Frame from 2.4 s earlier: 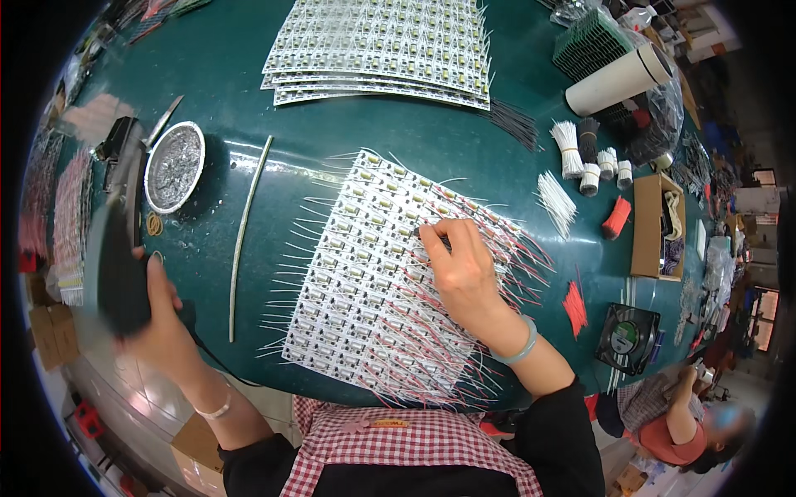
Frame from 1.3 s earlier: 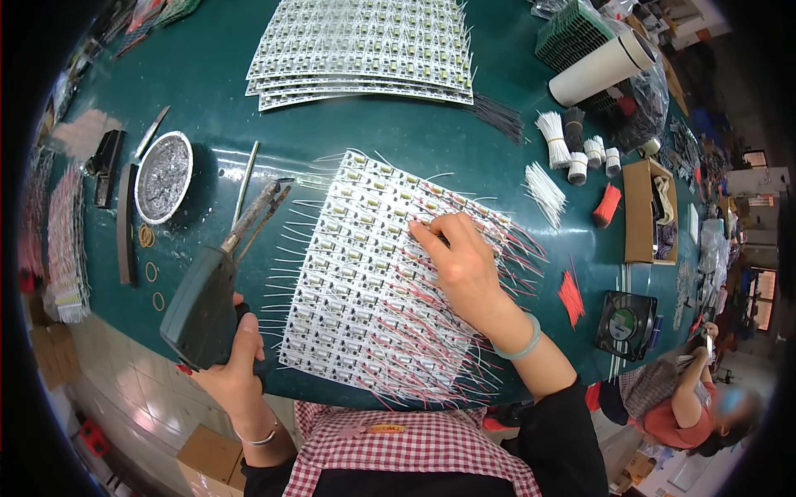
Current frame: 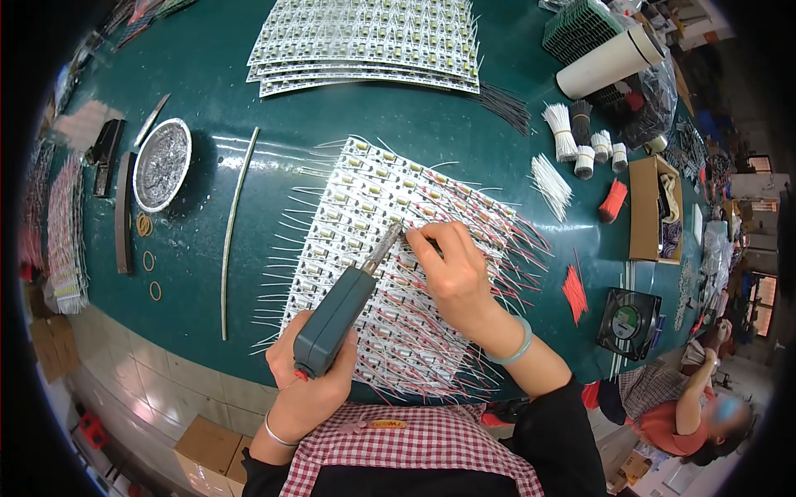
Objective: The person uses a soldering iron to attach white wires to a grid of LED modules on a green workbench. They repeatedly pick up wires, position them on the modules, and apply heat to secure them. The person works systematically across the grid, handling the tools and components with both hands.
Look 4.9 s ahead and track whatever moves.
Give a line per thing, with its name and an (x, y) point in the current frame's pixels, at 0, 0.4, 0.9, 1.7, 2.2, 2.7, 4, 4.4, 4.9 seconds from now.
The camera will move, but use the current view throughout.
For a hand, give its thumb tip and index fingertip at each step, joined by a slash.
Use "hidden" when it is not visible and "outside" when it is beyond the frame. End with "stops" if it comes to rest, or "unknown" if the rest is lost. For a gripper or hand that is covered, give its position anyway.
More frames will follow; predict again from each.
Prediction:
green soldering gun: (345, 304) (351, 302) (324, 310) (317, 326) (323, 327) (333, 322) (341, 323) (325, 330) (333, 319)
small bunch of short black wires: (432, 244) (429, 243) (430, 244) (425, 256) stops
left hand: (348, 333)/(338, 326) (354, 337)/(334, 327) (342, 341)/(328, 325) (333, 353)/(319, 335) (335, 354)/(323, 337) (340, 350)/(330, 339) (341, 350)/(331, 350) (333, 356)/(325, 344) (341, 346)/(331, 336)
right hand: (426, 259)/(417, 232) (424, 260)/(416, 232) (425, 258)/(416, 234) (418, 271)/(409, 248) stops

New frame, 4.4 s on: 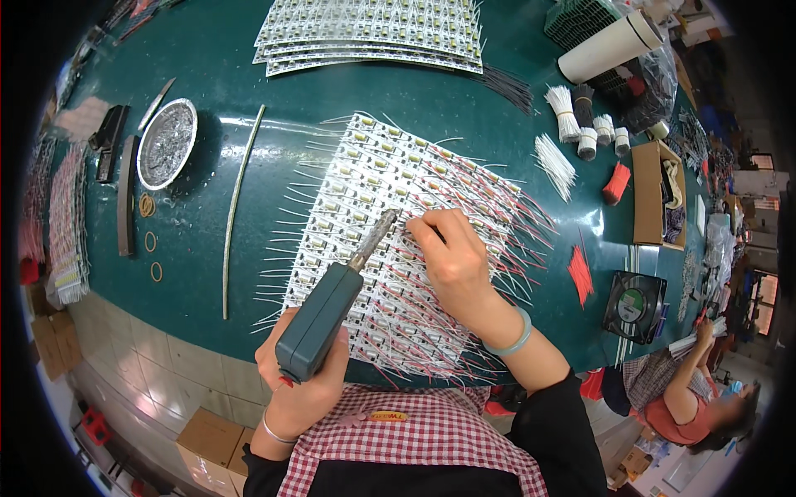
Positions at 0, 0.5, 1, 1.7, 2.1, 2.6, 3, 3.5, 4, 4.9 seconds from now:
green soldering gun: (328, 304) (337, 293) (295, 292) (211, 291) (320, 292) (331, 289) (336, 286) (329, 278) (102, 233) (321, 285)
small bunch of short black wires: (434, 230) (432, 229) (434, 227) (437, 230) (433, 229) (430, 230) (432, 231) (433, 231) (434, 230) (423, 215)
left hand: (337, 332)/(328, 319) (345, 322)/(334, 311) (306, 326)/(279, 311) (258, 318)/(227, 289) (337, 328)/(323, 315) (340, 317)/(328, 308) (339, 314)/(328, 307) (329, 310)/(310, 299) (128, 247)/(117, 239) (340, 322)/(320, 306)
right hand: (426, 243)/(416, 224) (426, 241)/(416, 224) (424, 242)/(415, 224) (430, 245)/(420, 228) (424, 245)/(416, 228) (421, 244)/(414, 225) (421, 243)/(413, 222) (423, 242)/(414, 221) (425, 242)/(415, 223) (414, 222)/(423, 213)

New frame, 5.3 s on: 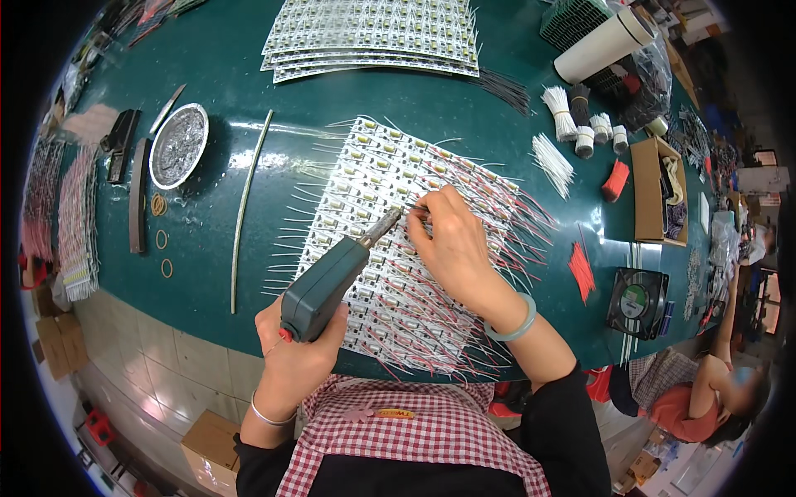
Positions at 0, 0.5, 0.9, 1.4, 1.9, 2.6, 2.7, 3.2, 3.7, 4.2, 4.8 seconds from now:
green soldering gun: (335, 275) (334, 273) (328, 268) (108, 233) (202, 266) (233, 271) (234, 274) (232, 295) (251, 299) (287, 303) (330, 308)
small bunch of short black wires: (423, 211) (423, 209) (422, 206) (419, 205) (461, 200) (531, 251) (530, 246) (512, 218) (423, 239) (423, 237) (428, 248)
left hand: (341, 305)/(331, 296) (338, 304)/(331, 289) (331, 300)/(318, 285) (132, 248)/(125, 245) (240, 293)/(207, 261) (261, 301)/(236, 263) (262, 307)/(238, 269) (259, 334)/(253, 294) (283, 332)/(259, 284) (319, 337)/(300, 304) (340, 333)/(332, 321)
right hand: (415, 217)/(423, 212) (416, 215)/(424, 209) (417, 214)/(425, 211) (417, 209)/(424, 208) (458, 206)/(460, 206) (551, 273)/(551, 267) (546, 270)/(547, 264) (518, 249)/(507, 233) (421, 258)/(406, 236) (427, 263)/(415, 238) (422, 263)/(413, 239)

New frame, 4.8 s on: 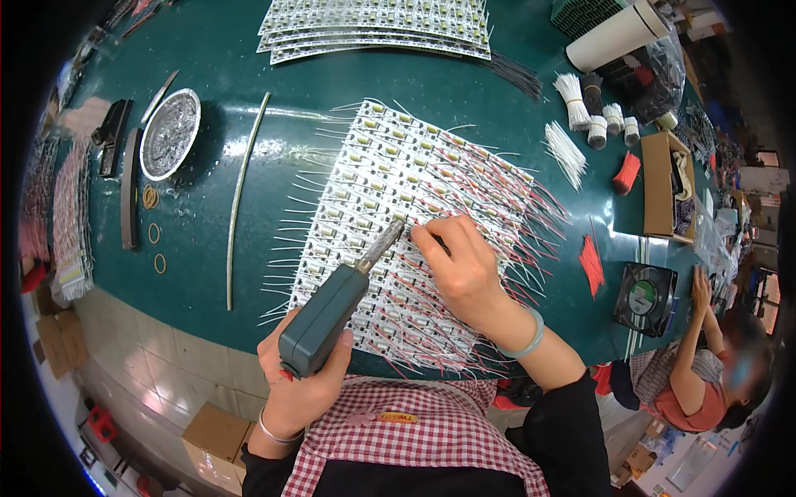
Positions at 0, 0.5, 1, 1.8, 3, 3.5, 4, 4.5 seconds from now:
green soldering gun: (333, 306) (344, 306) (314, 314) (304, 328) (335, 324) (317, 324) (330, 323) (331, 323)
small bunch of short black wires: (438, 240) (437, 239) (437, 238) (437, 253) (434, 253) stops
left hand: (344, 332)/(336, 320) (348, 332)/(334, 328) (335, 343)/(321, 320) (327, 355)/(314, 336) (337, 348)/(330, 345) (329, 349)/(322, 336) (336, 350)/(329, 338) (337, 349)/(329, 341)
right hand: (430, 255)/(422, 230) (429, 255)/(421, 231) (431, 251)/(422, 232) (430, 266)/(416, 245) (426, 267)/(415, 246) stops

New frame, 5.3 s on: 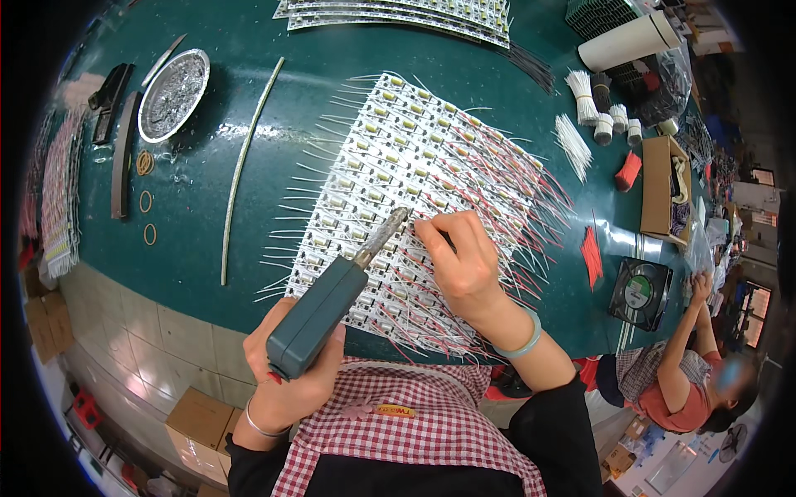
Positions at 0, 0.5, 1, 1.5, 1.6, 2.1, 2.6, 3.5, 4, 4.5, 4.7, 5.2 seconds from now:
green soldering gun: (327, 301) (313, 309) (317, 316) (329, 317) (330, 317) (337, 319) (224, 298) (308, 320) (331, 322) (325, 326) (209, 349) (221, 309)
small bunch of short black wires: (444, 236) (440, 226) (440, 248) (438, 250) (438, 250) (438, 252) (435, 252) (431, 254) (430, 253) (430, 254) (432, 254) (446, 255)
left hand: (334, 327)/(329, 315) (329, 339)/(321, 321) (330, 345)/(321, 327) (335, 345)/(327, 335) (335, 345)/(327, 337) (340, 348)/(332, 343) (251, 315)/(224, 300) (325, 351)/(311, 335) (340, 349)/(334, 337) (335, 354)/(325, 342) (233, 340)/(209, 320) (258, 329)/(234, 303)
right hand: (433, 250)/(426, 222) (436, 247)/(428, 223) (428, 261)/(419, 240) (427, 263)/(419, 239) (427, 263)/(419, 239) (426, 266)/(420, 240) (417, 270)/(416, 244) (422, 270)/(414, 244) (420, 267)/(416, 240) (423, 268)/(417, 241) (422, 266)/(417, 242) (435, 268)/(423, 248)

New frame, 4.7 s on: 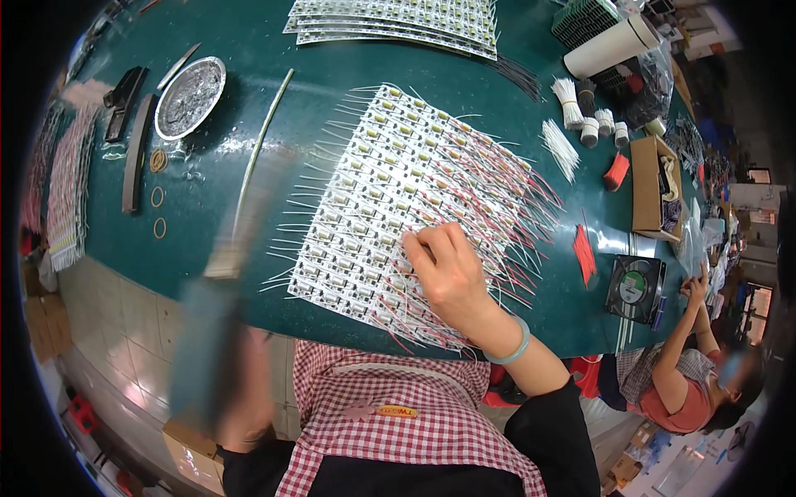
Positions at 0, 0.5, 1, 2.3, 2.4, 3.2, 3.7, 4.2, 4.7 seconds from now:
green soldering gun: (211, 333) (225, 299) (312, 330) (337, 332) (335, 331) (308, 340) (317, 343) (327, 345) (316, 346)
small bunch of short black wires: (425, 250) (438, 249) (424, 256) (422, 258) (422, 258) (421, 269) (420, 273) stops
left hand: (235, 326)/(213, 304) (259, 320)/(237, 295) (328, 355)/(320, 343) (338, 358)/(328, 352) (338, 358)/(329, 352) (323, 366)/(316, 348) (328, 369)/(320, 356) (331, 368)/(324, 360) (326, 373)/(318, 358)
right hand: (416, 262)/(411, 238) (429, 263)/(416, 242) (416, 269)/(405, 254) (416, 272)/(405, 253) (416, 272)/(405, 253) (418, 281)/(409, 267) (409, 282)/(399, 270) stops

